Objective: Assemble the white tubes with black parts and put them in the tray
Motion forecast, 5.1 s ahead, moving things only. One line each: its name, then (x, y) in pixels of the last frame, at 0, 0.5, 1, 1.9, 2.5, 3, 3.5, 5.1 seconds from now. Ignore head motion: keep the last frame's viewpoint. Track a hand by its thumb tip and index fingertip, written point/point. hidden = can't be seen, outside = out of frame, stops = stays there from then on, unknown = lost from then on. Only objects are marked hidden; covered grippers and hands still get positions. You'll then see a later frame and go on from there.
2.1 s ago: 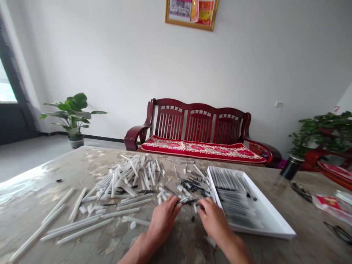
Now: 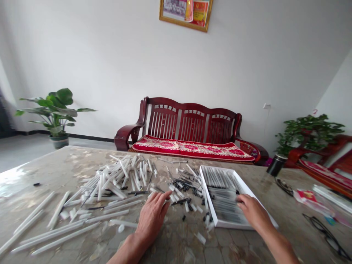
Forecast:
left hand: (168, 201)/(172, 193) (168, 201)/(172, 198) (142, 184)/(145, 179) (127, 182)/(129, 178) (140, 188)/(143, 181) (143, 192)/(147, 186) (151, 176)/(150, 169) (150, 196)/(155, 186)
right hand: (239, 203)/(234, 202) (236, 203)/(231, 200) (183, 203)/(177, 202) (140, 202)/(138, 198) (156, 204)/(152, 207) (159, 202)/(153, 203) (157, 203)/(150, 203) (168, 189)/(168, 189)

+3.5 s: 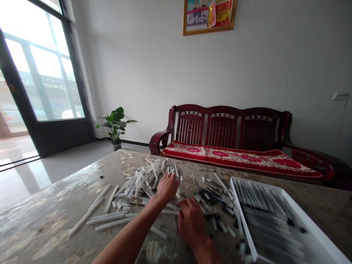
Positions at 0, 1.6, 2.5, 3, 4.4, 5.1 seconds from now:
translucent white pen tube: hidden (187, 196) (189, 196) (188, 196) (191, 197) (178, 192)
bunch of long white tubes: (109, 220) (109, 220) (109, 220) (100, 229) (157, 199) (157, 199)
left hand: (177, 181)/(176, 174) (176, 202)/(181, 192) (137, 205)/(142, 192) (128, 212)/(126, 198) (185, 201)/(189, 204) (177, 194)/(180, 194)
right hand: (182, 211)/(176, 210) (194, 199)/(193, 198) (194, 198)/(194, 197) (193, 198)/(194, 197) (195, 197)/(195, 196) (207, 190)/(204, 187)

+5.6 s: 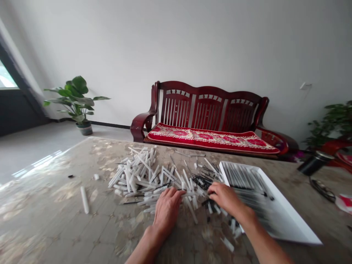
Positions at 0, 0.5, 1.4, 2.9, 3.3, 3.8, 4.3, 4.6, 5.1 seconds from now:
translucent white pen tube: (180, 192) (185, 193) (189, 194) (190, 198) (187, 199) (180, 194) (182, 190) stops
thin black pen refill: (206, 201) (208, 197) (213, 187) (199, 198) hidden hidden hidden hidden hidden
small black pen tip: hidden hidden hidden hidden hidden (208, 214) (195, 191) stops
left hand: (181, 197)/(186, 193) (180, 197)/(185, 194) (181, 197)/(185, 195) (189, 203)/(191, 195) (189, 198)/(192, 200) (186, 192)/(184, 192) (182, 187)/(180, 187) stops
right hand: (213, 195)/(208, 197) (207, 201)/(202, 202) (213, 184)/(211, 187) (200, 198)/(200, 197) (200, 208)/(198, 202) (211, 215)/(208, 216) (197, 193)/(197, 191) stops

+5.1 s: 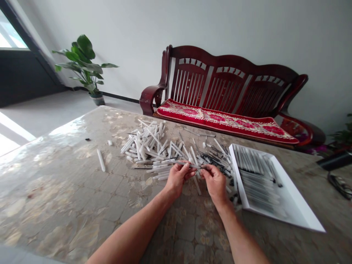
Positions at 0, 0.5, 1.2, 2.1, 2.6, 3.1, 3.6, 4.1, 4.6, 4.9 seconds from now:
translucent white pen tube: (189, 166) (190, 167) (189, 165) (191, 167) (190, 167) (187, 164) (180, 158) (181, 160) (185, 163) (185, 165)
left hand: (191, 164)/(188, 164) (193, 166)/(190, 166) (193, 165)/(189, 165) (194, 166)/(190, 167) (193, 166)/(190, 166) (188, 168)/(189, 161) (180, 160)/(181, 159) (181, 157)/(179, 158) (186, 161)/(184, 161) (188, 164)/(186, 165)
right hand: (202, 169)/(201, 168) (205, 167)/(202, 175) (202, 170)/(200, 171) (204, 168)/(201, 177) (202, 169)/(200, 175) (208, 167)/(206, 178) (195, 173)/(193, 170) (199, 169)/(196, 167) (199, 168)/(195, 166) (197, 172)/(193, 171)

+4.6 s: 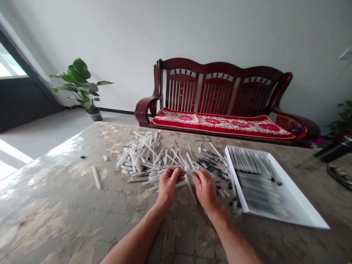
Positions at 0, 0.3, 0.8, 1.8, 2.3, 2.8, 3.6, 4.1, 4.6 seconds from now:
translucent white pen tube: (180, 171) (181, 173) (191, 177) (257, 177) hidden hidden hidden hidden hidden
translucent white pen tube: (191, 191) (191, 191) (191, 191) (191, 191) (186, 189) (183, 196) (180, 174) (181, 173) (185, 174)
left hand: (180, 169)/(180, 169) (182, 172)/(181, 173) (191, 177)/(190, 175) (170, 166)/(174, 168) (178, 171)/(181, 172) (182, 182)/(192, 178) (185, 176)/(187, 173) stops
right hand: (195, 175)/(191, 173) (193, 178)/(190, 179) (203, 181)/(198, 181) (260, 177)/(255, 179) (194, 197)/(196, 196) (189, 192)/(191, 201) (214, 165)/(213, 164) (212, 167)/(207, 167) (213, 174)/(208, 174)

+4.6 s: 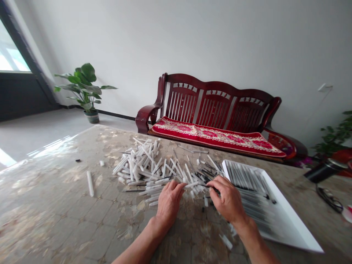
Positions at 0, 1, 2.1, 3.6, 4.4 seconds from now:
translucent white pen tube: (189, 186) (193, 187) (188, 184) (195, 192) (189, 186)
thin black pen refill: (206, 186) (219, 176) (203, 195) (204, 191) hidden
left hand: (183, 189)/(186, 185) (184, 192)/(190, 189) (183, 189)/(187, 187) (188, 194)/(191, 194) (190, 188)/(195, 187)
right hand: (213, 188)/(207, 187) (229, 181)/(221, 173) (205, 196)/(201, 196) (206, 187)/(206, 198) (189, 198)/(185, 190)

